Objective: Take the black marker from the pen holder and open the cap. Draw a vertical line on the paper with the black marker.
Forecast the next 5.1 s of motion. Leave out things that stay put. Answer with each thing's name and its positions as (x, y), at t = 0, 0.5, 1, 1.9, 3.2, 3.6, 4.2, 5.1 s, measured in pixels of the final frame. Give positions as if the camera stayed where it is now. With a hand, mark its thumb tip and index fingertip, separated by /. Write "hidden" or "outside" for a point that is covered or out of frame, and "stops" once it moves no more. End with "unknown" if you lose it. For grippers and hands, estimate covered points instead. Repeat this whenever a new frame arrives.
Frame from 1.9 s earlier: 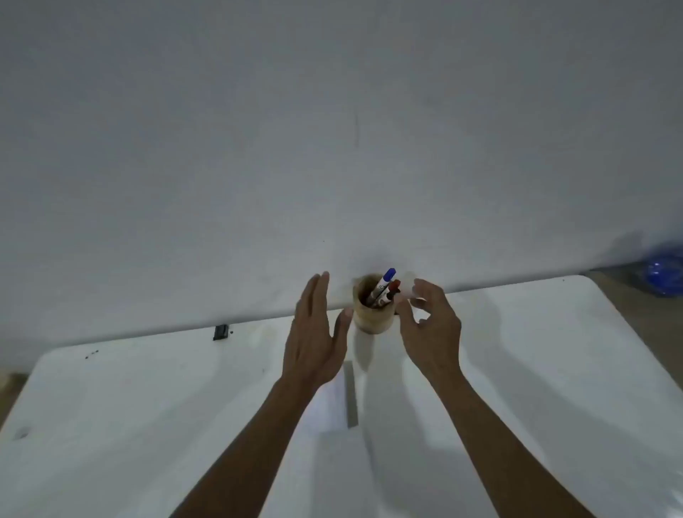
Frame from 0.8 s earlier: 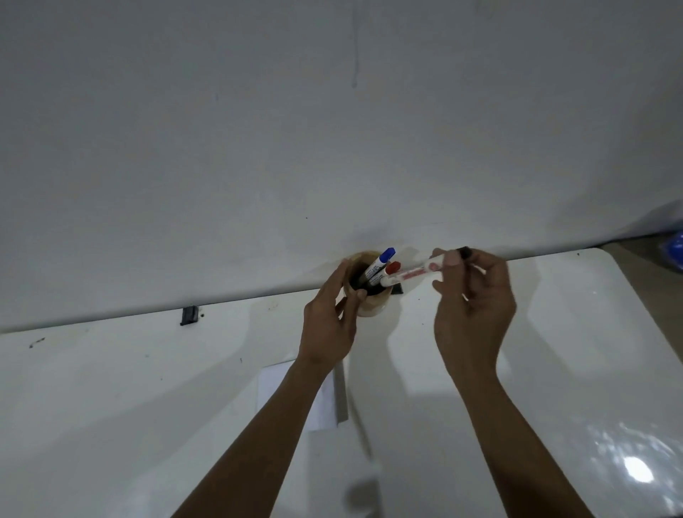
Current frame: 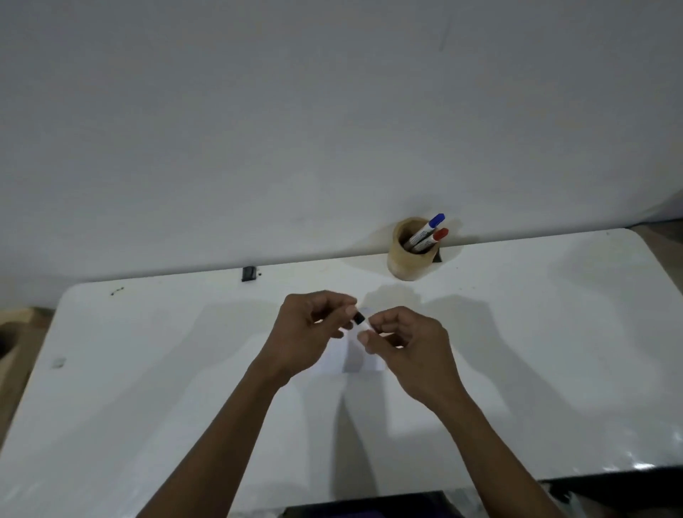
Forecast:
black marker with white barrel: (369, 328) (271, 388) (360, 338) (361, 334) (354, 321) (355, 322) (354, 321) (323, 321)
black marker cap: (357, 317) (220, 398) (244, 373) (244, 329) (244, 329) (244, 329) (244, 329) hidden
left hand: (348, 308)/(354, 304) (226, 402)/(232, 395) (241, 375)/(242, 379) (246, 342)/(219, 331) (318, 360)/(300, 335) (317, 360)/(301, 334) (319, 361)/(301, 335) (245, 329)/(248, 321)
right hand: (361, 336)/(370, 327) (275, 388)/(289, 372) (349, 333)/(349, 334) (330, 330)/(344, 331) (327, 321)/(335, 321) (328, 323)/(335, 324) (327, 324)/(334, 325) (298, 328)/(306, 321)

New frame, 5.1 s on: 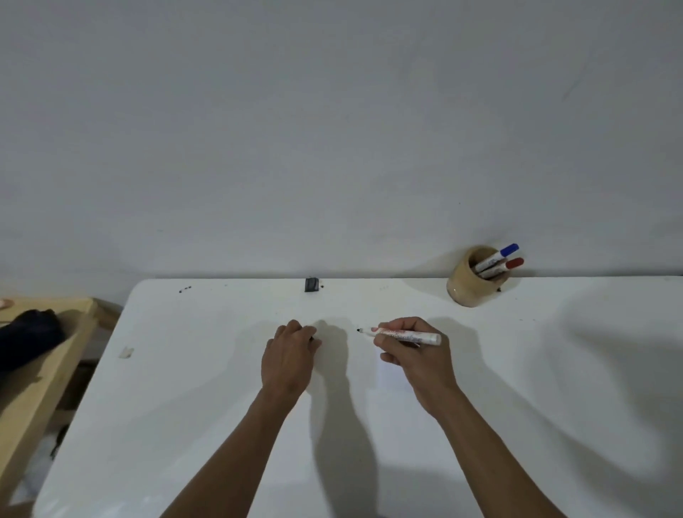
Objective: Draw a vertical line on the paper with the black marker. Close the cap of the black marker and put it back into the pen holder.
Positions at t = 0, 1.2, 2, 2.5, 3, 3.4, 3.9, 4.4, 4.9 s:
black marker with white barrel: (401, 335) (357, 362) (434, 362) (548, 265) (512, 235) (493, 255) (489, 263) stops
black marker cap: hidden (303, 369) (425, 320) (582, 235) (545, 219) (514, 240) (506, 246) stops
red marker with white barrel: (493, 271) (493, 271) (493, 271) (493, 271) (493, 271) (493, 271) (493, 271) (508, 266) (525, 260)
red marker cap: (514, 263) (514, 263) (514, 263) (514, 263) (514, 263) (514, 263) (514, 263) (542, 254) (574, 244)
left hand: (312, 338)/(312, 331) (292, 380)/(300, 374) (430, 332)/(432, 313) (491, 293)/(459, 263) (510, 286)/(476, 250) (508, 282)/(478, 250) (506, 282)/(474, 249) (507, 280)/(494, 249) (506, 282)/(509, 245)
right hand: (378, 340)/(386, 334) (331, 362)/(334, 372) (430, 376)/(437, 336) (553, 258)/(600, 223) (537, 220)/(558, 211) (510, 238)/(526, 232) (526, 239)/(528, 240) (521, 257)/(511, 256) (568, 237)/(560, 243)

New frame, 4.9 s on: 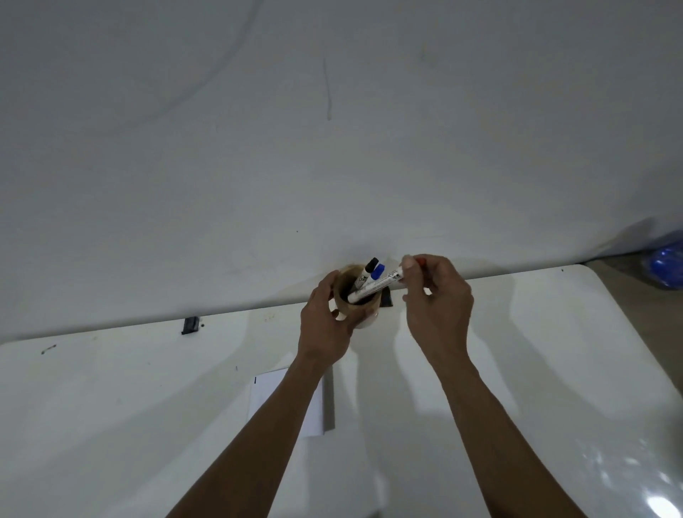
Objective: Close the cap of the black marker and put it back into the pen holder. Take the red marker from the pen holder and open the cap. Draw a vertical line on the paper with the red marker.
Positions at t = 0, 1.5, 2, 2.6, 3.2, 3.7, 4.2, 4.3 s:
red marker with white barrel: (381, 283) (227, 447) (299, 373) (311, 383) (301, 377) stops
red marker cap: (419, 264) (161, 482) (185, 389) (194, 380) stops
left hand: (369, 307)/(357, 271) (162, 478)/(167, 492) (183, 391)/(180, 395) (189, 382)/(172, 370) (252, 425)/(247, 396) stops
right hand: (410, 258)/(407, 263) (179, 468)/(185, 464) (276, 375)/(268, 380) (270, 387)/(283, 384) (264, 381)/(272, 382) stops

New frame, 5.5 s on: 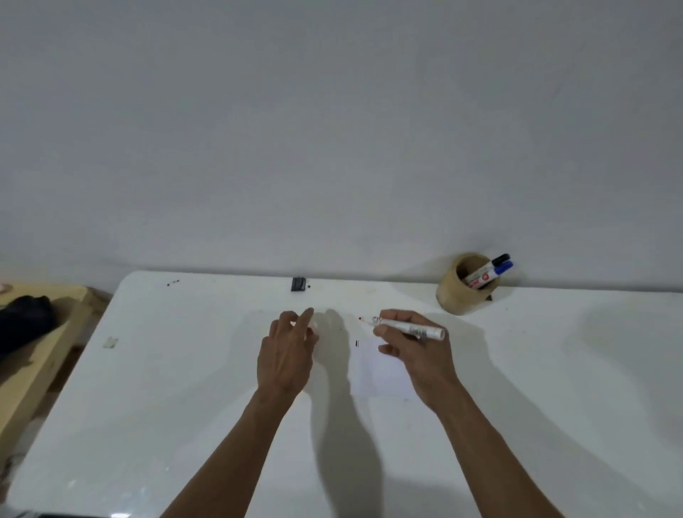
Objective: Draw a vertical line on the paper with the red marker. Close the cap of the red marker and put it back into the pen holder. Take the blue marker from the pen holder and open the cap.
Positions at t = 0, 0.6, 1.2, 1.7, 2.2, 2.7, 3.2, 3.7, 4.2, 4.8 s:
red marker with white barrel: (404, 327) (400, 327) (362, 383) (382, 411) (420, 372) (538, 274) (495, 254) (482, 267) (480, 275) (480, 275)
red marker cap: hidden (320, 340) (292, 402) (312, 429) (392, 348) (585, 244) (527, 236) (513, 251) (501, 264) (501, 264)
blue marker with white barrel: (482, 279) (482, 279) (482, 279) (482, 279) (482, 279) (482, 279) (482, 279) (482, 279) (492, 275) (476, 336)
blue marker cap: (504, 267) (504, 267) (504, 267) (504, 267) (504, 267) (504, 267) (504, 267) (511, 266) (519, 265) (456, 321)
left hand: (311, 332)/(309, 311) (313, 343)/(322, 344) (286, 405)/(295, 396) (310, 423)/(320, 423) (398, 356)/(403, 343) (487, 305)/(454, 263) (497, 293)/(465, 255) (495, 291)/(464, 254) (494, 290)/(502, 247) (447, 303)/(446, 298)
right hand: (379, 332)/(382, 319) (393, 321)/(387, 324) (346, 384)/(342, 386) (356, 417)/(353, 413) (425, 401)/(432, 379) (542, 270)/(596, 231) (514, 241)/(530, 226) (504, 249)/(513, 243) (512, 260)/(517, 264) (439, 335)/(463, 315)

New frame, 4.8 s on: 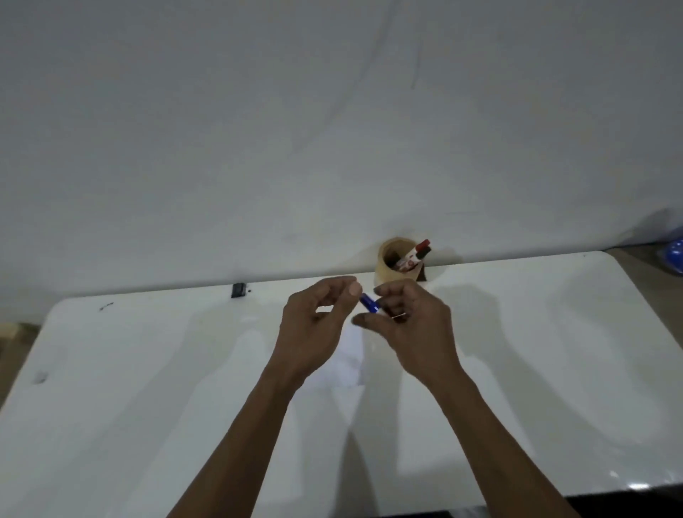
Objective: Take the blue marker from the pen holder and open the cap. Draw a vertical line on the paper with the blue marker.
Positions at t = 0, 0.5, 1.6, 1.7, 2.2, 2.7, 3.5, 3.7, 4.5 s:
blue marker with white barrel: (391, 315) (301, 403) (348, 329) (351, 327) (351, 330) (340, 332) (339, 333) (340, 334) (342, 321)
blue marker cap: (368, 303) (243, 396) (251, 338) stops
left hand: (354, 287)/(358, 282) (238, 379)/(245, 384) (252, 340)/(252, 337) (252, 338)/(253, 332) (256, 341)/(246, 334) (302, 374)/(294, 353) (301, 372)/(292, 351) (301, 373)/(293, 352) (261, 345)/(250, 329)
right hand: (354, 319)/(375, 296) (293, 420)/(307, 405) (325, 329)/(324, 332) (328, 327)/(328, 330) (318, 331)/(330, 329) (312, 335)/(319, 336) (312, 337)/(319, 338) (312, 338)/(320, 339) (313, 326)/(317, 318)

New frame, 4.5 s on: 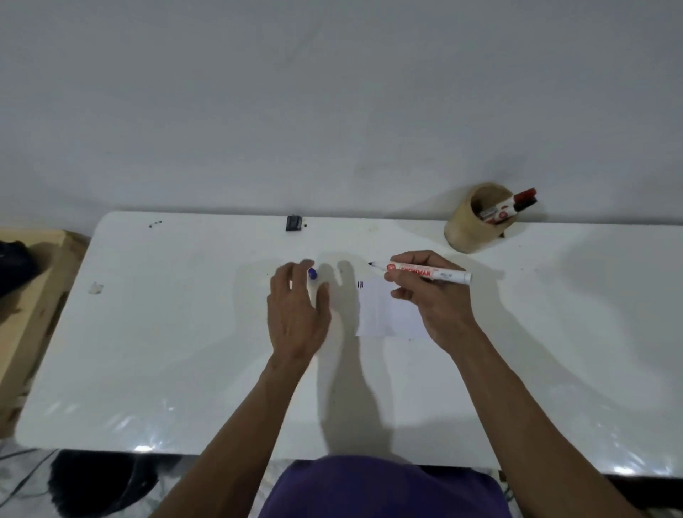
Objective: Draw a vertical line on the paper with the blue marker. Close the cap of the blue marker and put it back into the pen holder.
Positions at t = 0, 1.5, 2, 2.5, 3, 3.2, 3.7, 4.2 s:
blue marker with white barrel: (423, 272) (376, 353) (450, 327) (542, 243) (559, 171) (533, 182) (506, 198) (508, 198)
blue marker cap: (313, 273) (319, 352) (378, 295) (540, 199) (594, 148) (558, 166) (518, 188) (521, 187)
left hand: (322, 285)/(311, 267) (315, 373)/(318, 366) (382, 313)/(389, 301) (500, 233)/(489, 187) (518, 226)/(496, 175) (511, 226)/(498, 179) (506, 227)/(488, 187) (515, 223)/(475, 185)
right hand: (390, 273)/(397, 265) (348, 351)/(348, 351) (451, 333)/(463, 330) (527, 253)/(573, 182) (582, 152)/(624, 136) (559, 164)/(583, 157) (525, 184)/(533, 184) (528, 182)/(539, 174)

